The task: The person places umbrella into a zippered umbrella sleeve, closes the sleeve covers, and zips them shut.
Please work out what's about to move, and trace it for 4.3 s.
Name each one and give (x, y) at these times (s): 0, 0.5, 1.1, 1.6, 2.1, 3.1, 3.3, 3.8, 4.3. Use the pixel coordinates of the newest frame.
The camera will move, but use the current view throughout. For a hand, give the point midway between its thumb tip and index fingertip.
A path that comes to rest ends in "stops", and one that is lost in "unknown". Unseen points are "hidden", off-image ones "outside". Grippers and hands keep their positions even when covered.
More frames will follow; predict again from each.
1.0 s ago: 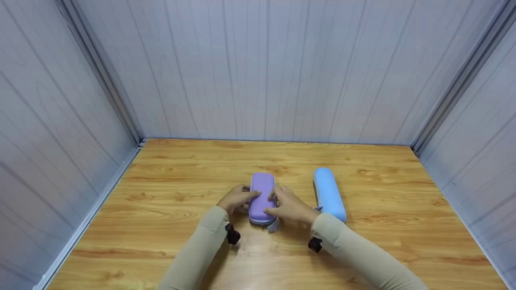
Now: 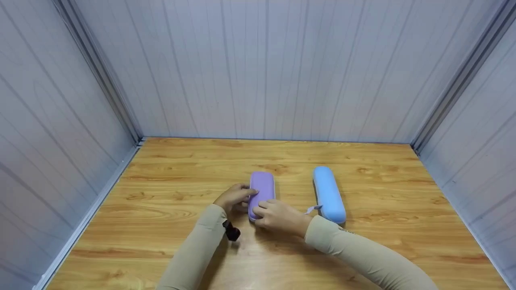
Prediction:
right hand: (256, 219) (256, 220) (258, 223) (267, 222) (269, 222) (275, 215) (275, 212) (274, 210) unknown

